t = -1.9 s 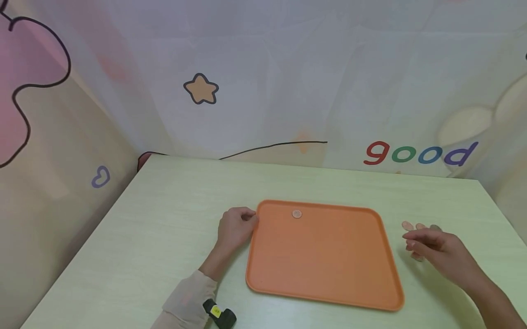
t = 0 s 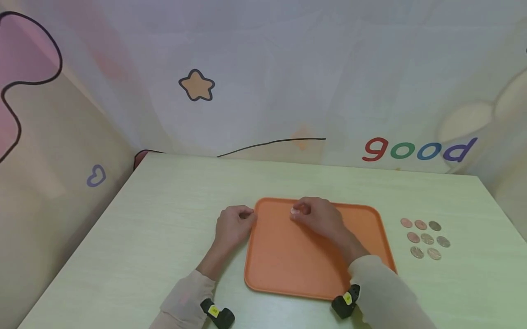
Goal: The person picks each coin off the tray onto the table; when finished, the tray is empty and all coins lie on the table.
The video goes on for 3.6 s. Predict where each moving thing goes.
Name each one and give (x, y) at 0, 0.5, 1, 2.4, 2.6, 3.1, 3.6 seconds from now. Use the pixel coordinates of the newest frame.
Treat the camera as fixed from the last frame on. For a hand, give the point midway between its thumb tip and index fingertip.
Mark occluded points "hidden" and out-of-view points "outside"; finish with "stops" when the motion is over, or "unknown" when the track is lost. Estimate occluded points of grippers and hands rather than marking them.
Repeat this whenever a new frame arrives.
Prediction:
small shiny coin: (294, 211) (294, 210) (298, 215) (313, 221) (317, 220) (333, 218) (357, 218)
right hand: (294, 208) (293, 205) (297, 212) (312, 216) (317, 215) (332, 213) (353, 213)

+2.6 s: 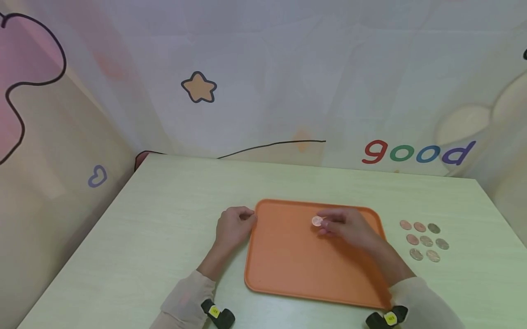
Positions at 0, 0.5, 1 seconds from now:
small shiny coin: (317, 221) (333, 219) (357, 220)
right hand: (317, 216) (333, 214) (353, 215)

